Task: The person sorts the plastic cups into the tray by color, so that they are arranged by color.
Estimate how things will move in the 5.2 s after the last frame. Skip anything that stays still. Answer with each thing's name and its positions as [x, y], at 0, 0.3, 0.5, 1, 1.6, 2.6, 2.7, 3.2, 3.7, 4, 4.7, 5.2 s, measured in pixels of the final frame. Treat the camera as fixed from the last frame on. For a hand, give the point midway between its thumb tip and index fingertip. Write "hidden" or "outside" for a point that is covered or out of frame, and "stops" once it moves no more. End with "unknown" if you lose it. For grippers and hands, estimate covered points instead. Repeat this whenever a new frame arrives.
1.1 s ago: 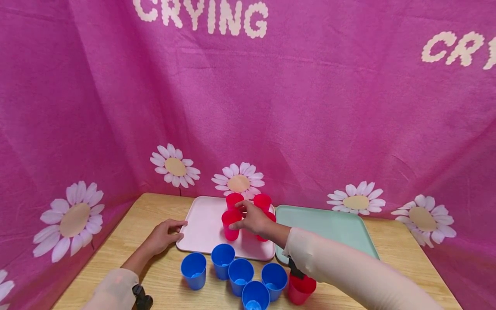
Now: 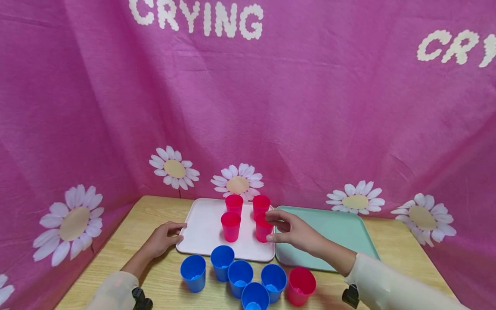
red plastic cup: [301, 286] [301, 286] [301, 286] [301, 286] [301, 286] [302, 285] [302, 285] [299, 267] [279, 249] [262, 244] [246, 239] [246, 239]
right hand: [268, 222] [281, 230] [289, 235] [302, 252] [300, 268] [301, 270] [301, 270] [299, 252] [280, 237] [265, 232] [248, 228] [249, 228]

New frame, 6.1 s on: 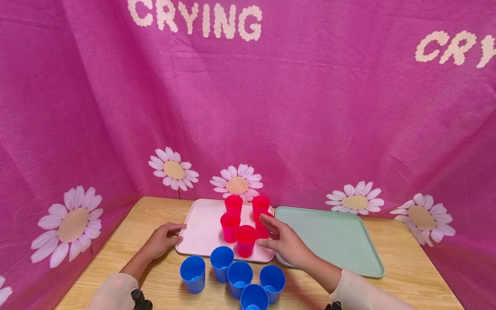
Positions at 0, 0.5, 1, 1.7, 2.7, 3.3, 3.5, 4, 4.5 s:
left hand: [191, 229] [190, 229] [190, 229] [190, 229] [191, 232] [198, 249] [203, 253] [204, 257] [202, 251]
right hand: [261, 224] [290, 230] [327, 241] [366, 250] [370, 259] stops

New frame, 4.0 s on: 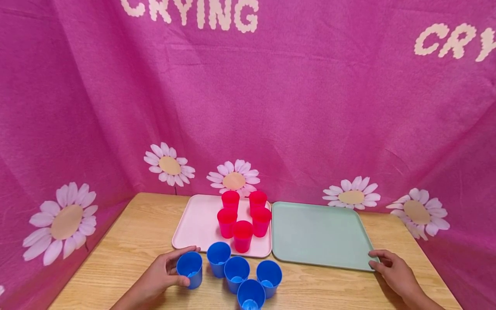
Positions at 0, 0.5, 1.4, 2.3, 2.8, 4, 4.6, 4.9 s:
blue plastic cup: [190, 270] [188, 263] [202, 225] [255, 201] [280, 200] [319, 203] [317, 213] [317, 215]
left hand: [201, 253] [199, 247] [212, 213] [263, 189] [288, 187] [323, 192] [321, 201] [321, 204]

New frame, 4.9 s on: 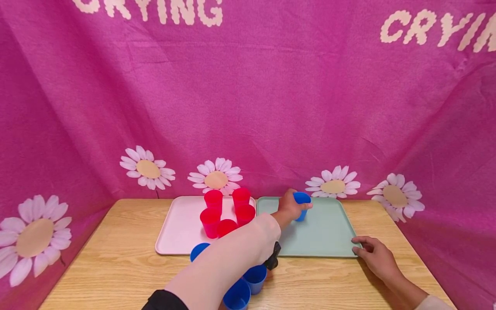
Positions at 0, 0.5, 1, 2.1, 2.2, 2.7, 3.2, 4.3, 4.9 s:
left hand: [304, 196] [302, 192] [302, 186] [256, 196] [251, 199] [229, 214] [215, 231] [212, 246] [211, 235]

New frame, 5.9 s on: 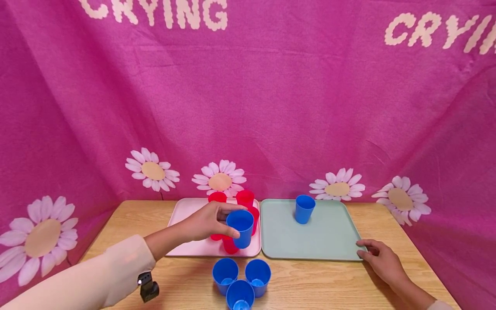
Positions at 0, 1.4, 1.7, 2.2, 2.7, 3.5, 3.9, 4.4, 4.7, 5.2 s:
blue plastic cup: [240, 228] [302, 229] [307, 230] [312, 233] stops
left hand: [247, 218] [308, 218] [312, 219] [316, 223] [315, 224] [304, 222] [295, 224] [265, 239] [249, 249] [237, 258]

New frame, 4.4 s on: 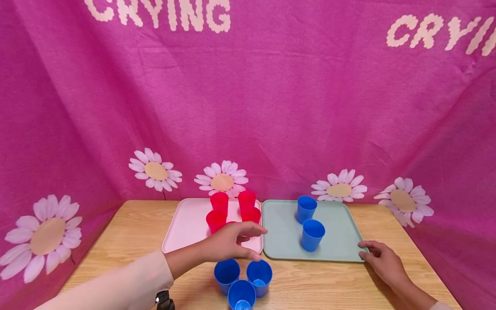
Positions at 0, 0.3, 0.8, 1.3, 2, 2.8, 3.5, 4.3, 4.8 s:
blue plastic cup: [227, 275] [227, 275] [227, 275] [227, 275] [227, 272] [228, 265] [238, 251] [259, 231] [274, 222]
left hand: [267, 239] [251, 249] [239, 258] [237, 262] [237, 264] [237, 257] [247, 242] [267, 223] [281, 213]

